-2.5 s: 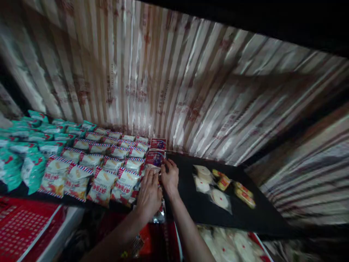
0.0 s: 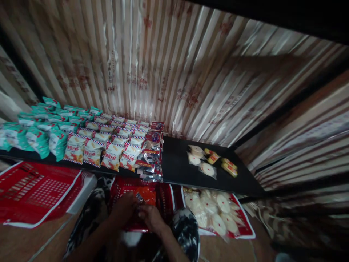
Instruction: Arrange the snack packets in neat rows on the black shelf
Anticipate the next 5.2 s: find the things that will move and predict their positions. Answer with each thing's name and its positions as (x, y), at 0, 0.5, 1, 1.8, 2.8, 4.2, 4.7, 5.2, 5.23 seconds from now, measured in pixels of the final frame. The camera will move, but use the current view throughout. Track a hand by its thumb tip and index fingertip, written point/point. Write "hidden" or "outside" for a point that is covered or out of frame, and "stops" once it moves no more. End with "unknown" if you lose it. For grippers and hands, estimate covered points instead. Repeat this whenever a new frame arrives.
red and silver snack packet: (141, 207) (145, 205) (155, 195) (153, 193) (156, 157) (157, 137) (156, 132) (156, 129) (156, 129)
left hand: (134, 204)/(138, 208) (135, 201)/(139, 184) (149, 209)/(150, 200) (143, 199)/(144, 195) (148, 173)/(152, 164) (154, 148)/(158, 143) (156, 139)/(159, 136) (154, 135)/(156, 133) (154, 135)/(156, 132)
right hand: (142, 216)/(137, 215) (152, 209)/(150, 215) (163, 195)/(157, 196) (160, 195)/(158, 190) (160, 153)/(165, 147) (162, 135)/(161, 131) (161, 129)/(158, 126) (159, 126)/(156, 124) (159, 126)/(156, 124)

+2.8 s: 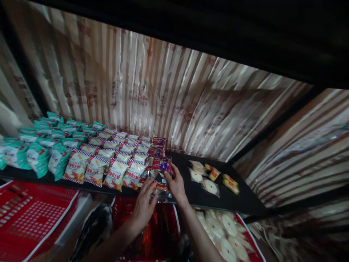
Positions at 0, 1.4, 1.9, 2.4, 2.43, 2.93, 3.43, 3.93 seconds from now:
red and silver snack packet: (160, 175) (159, 153) (158, 147) stops
left hand: (154, 193)/(158, 183) (158, 165)/(161, 160) (159, 156)/(162, 152) (157, 151)/(158, 148) (157, 151)/(158, 148) (159, 151)/(160, 147) (157, 150)/(159, 147) (159, 150)/(162, 151)
right hand: (166, 171)/(169, 164) (165, 151)/(163, 147) (163, 144)/(160, 141) (161, 142)/(158, 140) stops

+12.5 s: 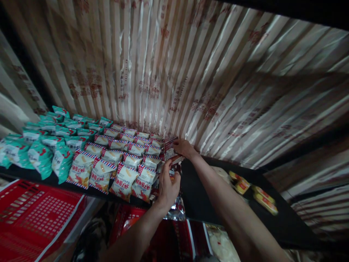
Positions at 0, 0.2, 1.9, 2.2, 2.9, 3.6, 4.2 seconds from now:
red and silver snack packet: (173, 155) (174, 158) (174, 146) (174, 143) (173, 146) (171, 148) (177, 149)
left hand: (174, 174)/(172, 160) (174, 183)/(173, 169) (166, 154)/(171, 151) unknown
right hand: (174, 146)/(171, 146) (178, 153)/(175, 149) (174, 140)/(174, 140) (176, 139)/(175, 140) (172, 141)/(173, 141) (172, 143)/(170, 144) (179, 154)/(179, 152)

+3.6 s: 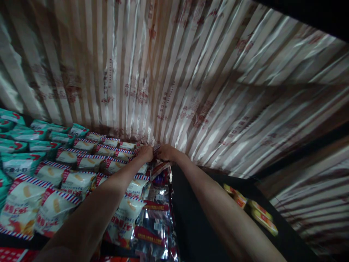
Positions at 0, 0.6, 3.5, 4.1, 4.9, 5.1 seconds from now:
red and silver snack packet: (160, 162) (167, 168) (163, 186) (163, 186) hidden hidden
left hand: (152, 153)/(152, 153) (160, 167)/(166, 167) unknown
right hand: (160, 156)/(159, 157) (170, 172)/(170, 168) outside outside outside outside

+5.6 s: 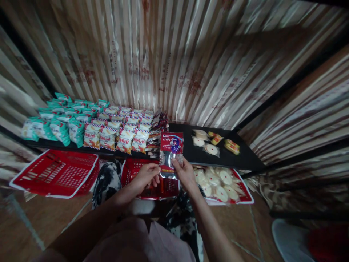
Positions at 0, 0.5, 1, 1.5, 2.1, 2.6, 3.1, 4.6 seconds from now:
red and silver snack packet: (171, 154) (169, 138) (163, 122) (163, 120) (162, 121) (162, 120) (162, 124) (163, 125)
left hand: (164, 167)/(162, 170) (156, 154)/(157, 148) (154, 134)/(158, 130) (158, 119)/(160, 118) (149, 110)/(150, 110) (154, 116)/(157, 117) (157, 122)/(159, 122) unknown
right hand: (174, 158)/(172, 158) (170, 139)/(169, 143) (161, 125)/(162, 127) (159, 121)/(162, 123) (161, 122)/(163, 118) (158, 123)/(160, 121) (159, 123)/(162, 120) (153, 193)/(153, 192)

